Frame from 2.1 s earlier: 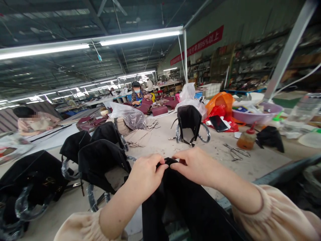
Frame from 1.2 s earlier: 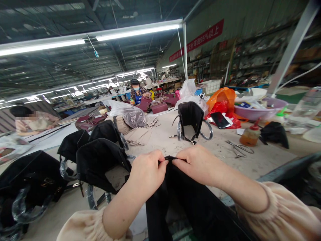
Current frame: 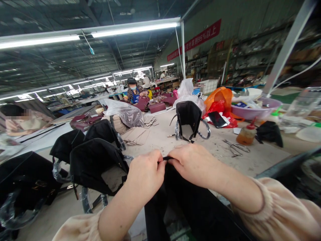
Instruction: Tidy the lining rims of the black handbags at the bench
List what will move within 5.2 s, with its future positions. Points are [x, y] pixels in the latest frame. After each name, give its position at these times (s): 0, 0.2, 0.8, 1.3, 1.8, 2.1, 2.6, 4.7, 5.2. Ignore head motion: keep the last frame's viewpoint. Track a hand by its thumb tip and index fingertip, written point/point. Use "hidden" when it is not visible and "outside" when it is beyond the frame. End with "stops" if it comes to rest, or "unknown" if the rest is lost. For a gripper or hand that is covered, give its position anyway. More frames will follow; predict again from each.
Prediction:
black handbag: [182, 202] [181, 201] [182, 201] [180, 201] [180, 208] [179, 216] [180, 235] [172, 211] [169, 208]
left hand: [162, 161]/[160, 165] [162, 161]/[160, 165] [163, 161]/[162, 165] [160, 160]/[159, 164] [143, 164]/[142, 157] [144, 191]/[135, 171] [141, 198]/[142, 207] [157, 167]/[154, 179] [158, 168]/[153, 180]

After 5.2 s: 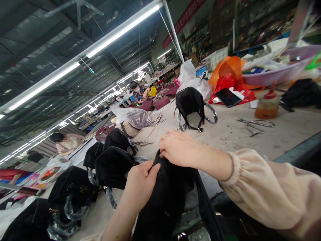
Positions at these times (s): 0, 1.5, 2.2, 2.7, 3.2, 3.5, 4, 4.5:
black handbag: [173, 199] [175, 197] [174, 196] [174, 192] [177, 192] [174, 192] [177, 195] [177, 194]
left hand: [158, 165]/[157, 176] [158, 157]/[156, 168] [160, 157]/[157, 167] [159, 152]/[157, 159] [158, 157]/[156, 164] [157, 158]/[153, 168] stops
right hand: [161, 153]/[164, 154] [164, 152]/[166, 151] [167, 147]/[168, 148] [173, 156]/[165, 141] [178, 147]/[175, 154] [175, 148]/[171, 153] [175, 148]/[173, 152] [181, 153]/[184, 149]

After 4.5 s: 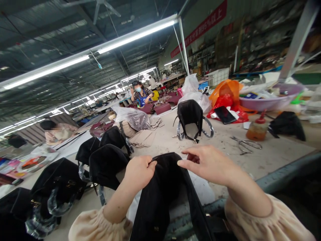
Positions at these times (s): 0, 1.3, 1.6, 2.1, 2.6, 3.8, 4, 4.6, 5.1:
black handbag: [171, 199] [171, 232] [167, 234] [175, 220] [179, 223] [171, 220] stops
left hand: [155, 162]/[148, 171] [127, 202]/[130, 209] [134, 195]/[134, 209] [133, 193]/[140, 190] [134, 189]/[141, 195] [134, 188]/[142, 183] stops
right hand: [180, 161]/[182, 157] [169, 176]/[168, 177] [171, 183]/[164, 166] [154, 207]/[149, 187] [150, 189]/[150, 191] [147, 186]/[140, 182] [146, 181]/[139, 179] [148, 182]/[144, 187] [147, 181]/[144, 187]

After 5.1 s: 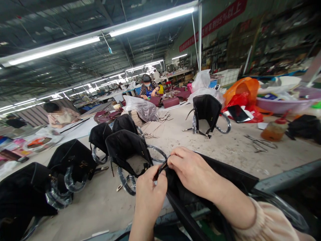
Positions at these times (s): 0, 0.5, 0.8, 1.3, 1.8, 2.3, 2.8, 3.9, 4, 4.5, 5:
black handbag: [202, 197] [202, 199] [201, 197] [202, 198] [202, 200] [203, 201] [198, 197] [195, 192] [194, 189] [196, 184] [197, 183]
left hand: [162, 171]/[168, 167] [162, 171]/[167, 169] [162, 171]/[166, 168] [162, 170]/[166, 170] [165, 171]/[162, 181] [159, 168]/[156, 181] [167, 172]/[159, 180] [168, 164]/[161, 174] [170, 162]/[163, 172] [174, 158]/[166, 166] [182, 159]/[174, 164]
right hand: [174, 164]/[172, 169] [172, 162]/[170, 166] [171, 162]/[170, 166] [171, 161]/[170, 165] [171, 161]/[170, 165] [191, 170]/[186, 157] [202, 171]/[196, 163] [190, 164]/[181, 159] [188, 160]/[182, 159] [186, 152]/[188, 155] [185, 150]/[185, 153]

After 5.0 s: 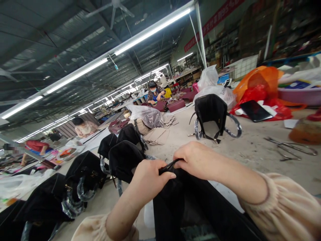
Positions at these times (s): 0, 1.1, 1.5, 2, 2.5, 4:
black handbag: [190, 204] [191, 199] [192, 205] [198, 213] [202, 212] [200, 226]
left hand: [173, 175]/[165, 180] [170, 168]/[162, 174] [171, 167]/[163, 173] [170, 169]/[163, 179] [170, 165]/[168, 170] [165, 167]/[163, 173]
right hand: [177, 163]/[179, 166] [177, 163]/[179, 165] [176, 163]/[177, 165] [177, 164]/[180, 164] [174, 160]/[178, 159] [170, 163]/[175, 162]

